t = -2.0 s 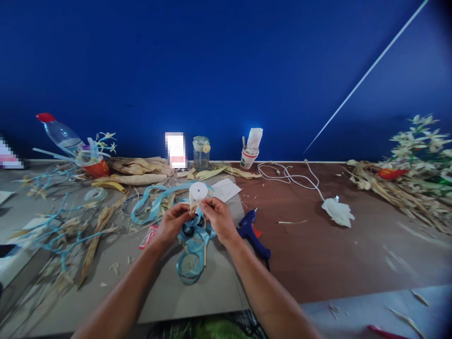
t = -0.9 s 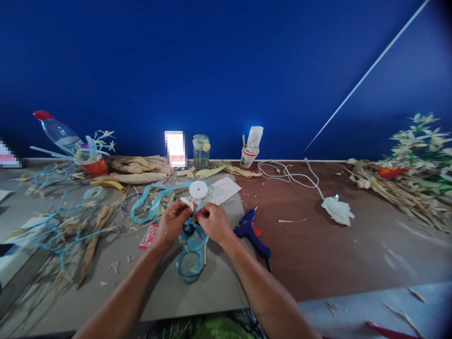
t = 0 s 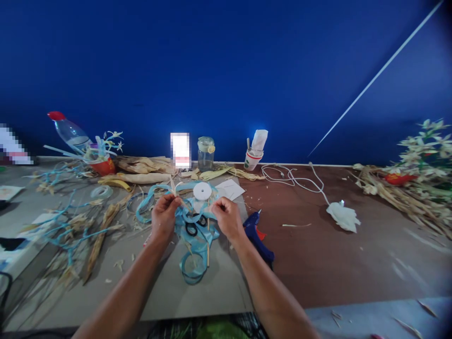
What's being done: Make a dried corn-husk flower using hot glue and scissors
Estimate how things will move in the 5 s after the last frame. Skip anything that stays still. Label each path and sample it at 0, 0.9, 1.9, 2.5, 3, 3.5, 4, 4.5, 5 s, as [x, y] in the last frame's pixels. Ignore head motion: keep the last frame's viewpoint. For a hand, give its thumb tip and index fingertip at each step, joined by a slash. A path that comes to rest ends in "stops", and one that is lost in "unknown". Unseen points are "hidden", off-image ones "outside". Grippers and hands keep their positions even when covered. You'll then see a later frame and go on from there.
small pale corn-husk flower: [174, 190] [204, 208] [203, 208] [205, 211] [204, 210] [202, 213] [204, 220] [203, 216] [203, 213]
left hand: [181, 199]/[178, 199] [201, 214]/[200, 214] [202, 214]/[201, 213] [199, 216]/[202, 216] [201, 217]/[203, 215] [199, 217]/[201, 218] [199, 218]/[202, 221] [197, 216]/[200, 218] [198, 217]/[198, 218]
right hand: [212, 205]/[215, 213] [211, 201]/[211, 207] [206, 208]/[205, 210] [206, 209]/[205, 211] [207, 206]/[205, 212] [205, 208]/[204, 212] [205, 208]/[207, 214] [205, 204]/[203, 212] [213, 204]/[212, 203]

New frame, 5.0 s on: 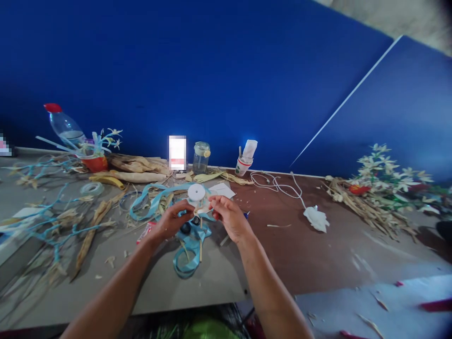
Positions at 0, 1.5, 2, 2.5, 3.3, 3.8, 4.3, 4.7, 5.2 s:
small pale corn-husk flower: [200, 210] [177, 198] [168, 196] stops
blue hot glue gun: [245, 218] [245, 218] [238, 232] [231, 220] [201, 219] [197, 220] [193, 225] [200, 223] [193, 225]
left hand: [194, 214]/[194, 215] [189, 204]/[185, 208] [180, 202]/[177, 204] [181, 202]/[176, 205] [183, 204]/[180, 206] stops
right hand: [211, 200]/[208, 201] [205, 206]/[206, 206] [241, 243]/[247, 227] [239, 230]/[228, 222] [202, 234]/[202, 226] [199, 236]/[201, 228] [196, 241]/[200, 235] [202, 239]/[205, 233] [197, 243]/[203, 236]

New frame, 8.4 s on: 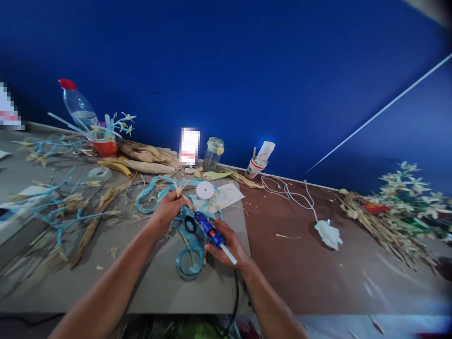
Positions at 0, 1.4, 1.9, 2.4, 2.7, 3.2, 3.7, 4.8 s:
small pale corn-husk flower: [178, 191] [200, 204] [202, 206] [206, 203] [209, 209] [211, 213] [210, 214] [211, 217]
blue hot glue gun: [209, 230] [255, 238] stops
left hand: [188, 202]/[188, 205] [197, 207]/[194, 212] [199, 212]/[197, 216] [203, 212]/[200, 215] [203, 213]/[202, 220] [204, 215]/[202, 216] [204, 216]/[201, 214] [203, 219]/[203, 217]
right hand: [206, 248]/[211, 240] [208, 212]/[207, 206] [202, 210]/[201, 210] [212, 206]/[210, 210] [220, 199]/[219, 202] [221, 201]/[220, 204] [220, 203]/[220, 206] [217, 208]/[216, 210]

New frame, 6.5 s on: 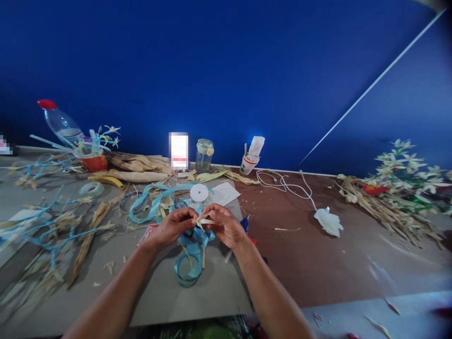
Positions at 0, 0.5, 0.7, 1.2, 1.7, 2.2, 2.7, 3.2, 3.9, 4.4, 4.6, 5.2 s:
right hand: [210, 213]/[206, 214] [206, 214]/[206, 220] [207, 214]/[204, 221] [207, 217]/[209, 222] [207, 217]/[210, 222] [215, 206]/[211, 214] [202, 219]/[200, 216] [208, 212]/[206, 210] [205, 214]/[203, 221] stops

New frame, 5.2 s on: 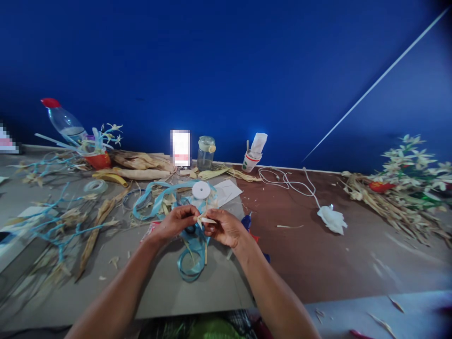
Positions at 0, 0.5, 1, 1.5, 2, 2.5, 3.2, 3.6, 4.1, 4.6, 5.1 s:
small pale corn-husk flower: [203, 220] [202, 221] [201, 213] [197, 205] [182, 193] [177, 190] [162, 184] [129, 181] [123, 181] [126, 181] [129, 181]
thin corn-husk strip: hidden hidden hidden hidden hidden hidden hidden hidden [174, 194] [172, 189] [194, 183]
left hand: [199, 218]/[197, 221] [199, 219]/[198, 221] [196, 216]/[197, 216] [190, 207]/[190, 206] [185, 201]/[183, 200] [181, 200]/[179, 199] [170, 192]/[165, 194] [142, 184]/[140, 190] [133, 186]/[134, 191] [134, 187]/[136, 191] [138, 188]/[139, 191]
right hand: [206, 214]/[207, 219] [203, 216]/[205, 220] [211, 207]/[207, 214] [218, 198]/[211, 205] [212, 207]/[209, 203] [220, 202]/[217, 199] [221, 201]/[218, 198] [215, 200]/[213, 197] [184, 196]/[174, 193] [175, 185]/[175, 190] [190, 180]/[195, 171]

